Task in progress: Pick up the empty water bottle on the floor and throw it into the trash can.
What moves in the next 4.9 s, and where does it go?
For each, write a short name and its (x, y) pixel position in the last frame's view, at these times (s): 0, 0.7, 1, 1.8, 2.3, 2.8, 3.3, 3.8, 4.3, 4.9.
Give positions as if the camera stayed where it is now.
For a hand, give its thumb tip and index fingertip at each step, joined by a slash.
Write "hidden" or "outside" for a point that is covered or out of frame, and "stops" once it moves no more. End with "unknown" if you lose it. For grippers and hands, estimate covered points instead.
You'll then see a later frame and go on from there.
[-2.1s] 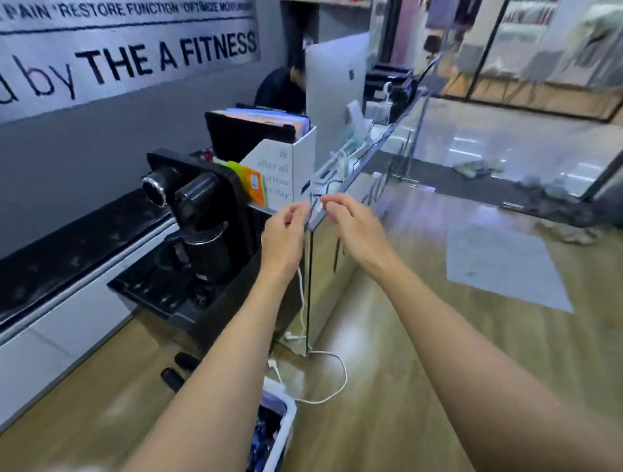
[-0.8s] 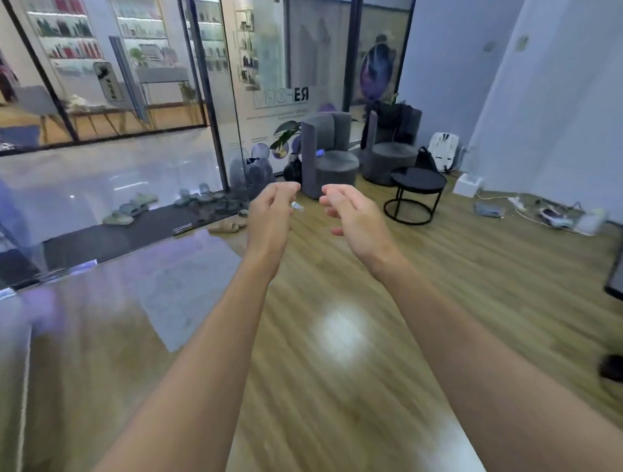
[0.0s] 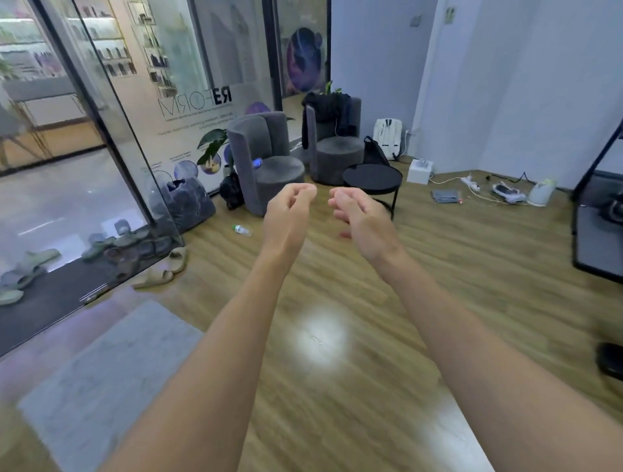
clear bottle with red and white cap: (459, 197) (459, 197) (459, 197) (459, 197) (459, 197) (459, 197) (459, 197) (459, 197) (460, 197) (487, 145)
left hand: (310, 186)/(318, 187) (407, 121)/(412, 125) (436, 107)/(439, 111) (469, 89)/(471, 90) (474, 91)/(475, 91) (480, 97)/(481, 99) (479, 120)/(479, 121) (466, 174)/(465, 175) (465, 193)/(462, 195) (488, 142)/(485, 142)
right hand: (338, 190)/(327, 190) (434, 124)/(426, 126) (451, 114)/(444, 115) (487, 93)/(484, 92) (487, 92)/(486, 92) (491, 100)/(490, 102) (490, 121)/(489, 121) (471, 174)/(469, 175) (462, 197)/(460, 199) (490, 144)/(491, 146)

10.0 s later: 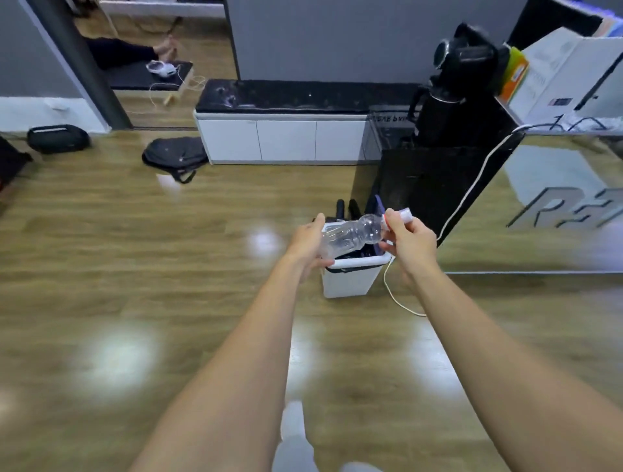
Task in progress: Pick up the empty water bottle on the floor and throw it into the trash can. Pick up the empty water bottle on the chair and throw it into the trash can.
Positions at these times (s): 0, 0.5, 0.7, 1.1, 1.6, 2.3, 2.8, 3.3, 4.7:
clear bottle with red and white cap: (358, 233) (361, 207) (359, 212) (350, 234) hidden hidden hidden hidden hidden
left hand: (324, 217)/(323, 227) (345, 199)/(347, 205) (352, 209)/(360, 212) (348, 229)/(354, 229) (385, 167)/(386, 175) outside unknown
right hand: (388, 213)/(384, 223) (371, 194)/(371, 200) (363, 206)/(363, 207) (358, 232)/(358, 234) (386, 176)/(381, 180) outside unknown

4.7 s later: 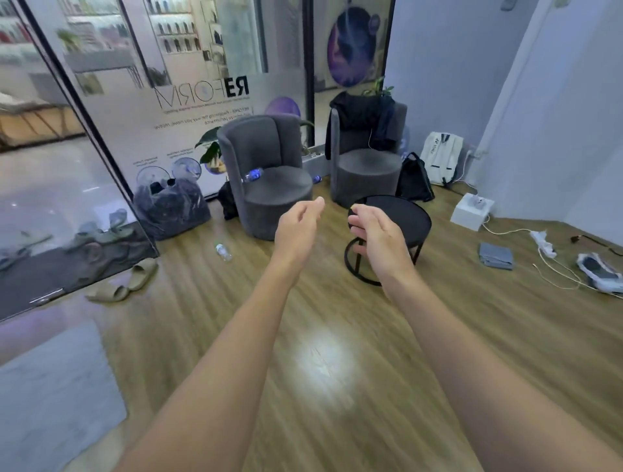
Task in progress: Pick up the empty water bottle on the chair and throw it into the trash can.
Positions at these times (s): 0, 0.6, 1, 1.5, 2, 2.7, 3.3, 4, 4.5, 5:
clear bottle with blue label: (253, 175) (253, 175) (253, 175) (253, 175) (253, 175) (253, 171) (256, 140) (217, 66) (171, 73) (29, 133)
left hand: (320, 199)/(328, 209) (322, 123)/(325, 131) (331, 105)/(332, 114) (291, 107)/(293, 113) (265, 130)/(266, 133) (256, 175)/(251, 171) (251, 148)/(255, 141) (221, 62)/(214, 61) (164, 75)/(164, 87) (32, 138)/(21, 171)
right hand: (359, 207)/(347, 212) (342, 124)/(336, 127) (342, 106)/(338, 109) (300, 105)/(298, 109) (270, 127)/(269, 127) (261, 166)/(261, 168) (259, 139)/(260, 134) (216, 58)/(210, 59) (167, 45)/(165, 49) (20, 72)/(18, 82)

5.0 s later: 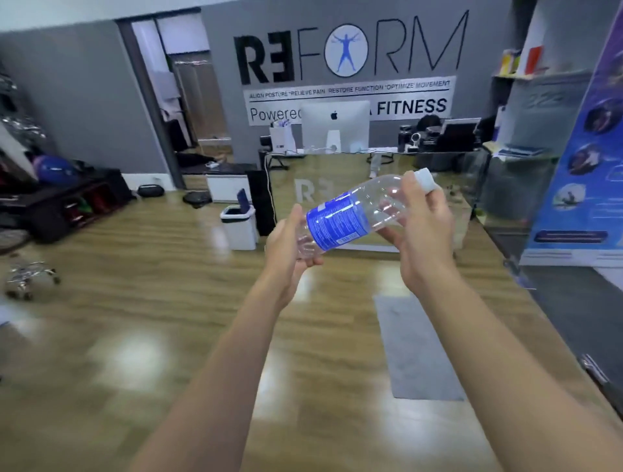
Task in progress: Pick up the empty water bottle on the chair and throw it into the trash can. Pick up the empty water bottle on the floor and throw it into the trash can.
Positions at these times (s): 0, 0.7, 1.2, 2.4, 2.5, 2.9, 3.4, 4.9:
clear bottle with blue label: (358, 213) (201, 157) (170, 138) (190, 145) (196, 150) (217, 165) (234, 198) hidden
left hand: (298, 208)/(313, 221) (165, 156)/(175, 163) (143, 138)/(151, 143) (182, 148)/(183, 151) (188, 153)/(188, 155) (211, 169)/(211, 168) (230, 195)/(233, 196) (223, 130)/(227, 134)
right hand: (407, 174)/(400, 181) (214, 134)/(214, 139) (180, 121)/(180, 125) (188, 132)/(191, 135) (193, 137)/(197, 139) (215, 154)/(217, 155) (231, 195)/(234, 196) (218, 130)/(223, 134)

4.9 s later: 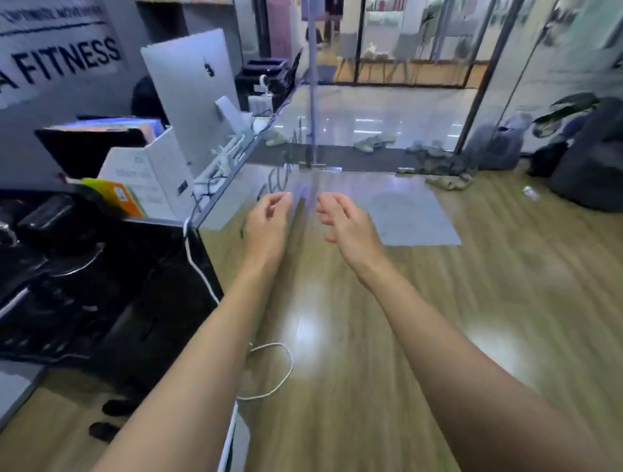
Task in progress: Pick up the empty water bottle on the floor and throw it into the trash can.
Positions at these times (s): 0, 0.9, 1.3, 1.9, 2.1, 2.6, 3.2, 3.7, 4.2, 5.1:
clear bottle with green cap: (531, 194) (531, 194) (531, 194) (531, 194) (531, 194) (531, 194) (531, 194) (531, 194) (531, 194) (562, 133)
left hand: (292, 191)/(297, 199) outside outside outside outside outside outside (566, 136)/(567, 137) (533, 185)/(528, 190) (570, 133)/(557, 134)
right hand: (321, 195)/(313, 200) outside outside outside outside outside outside (584, 134)/(580, 134) (539, 184)/(536, 187) (567, 122)/(565, 127)

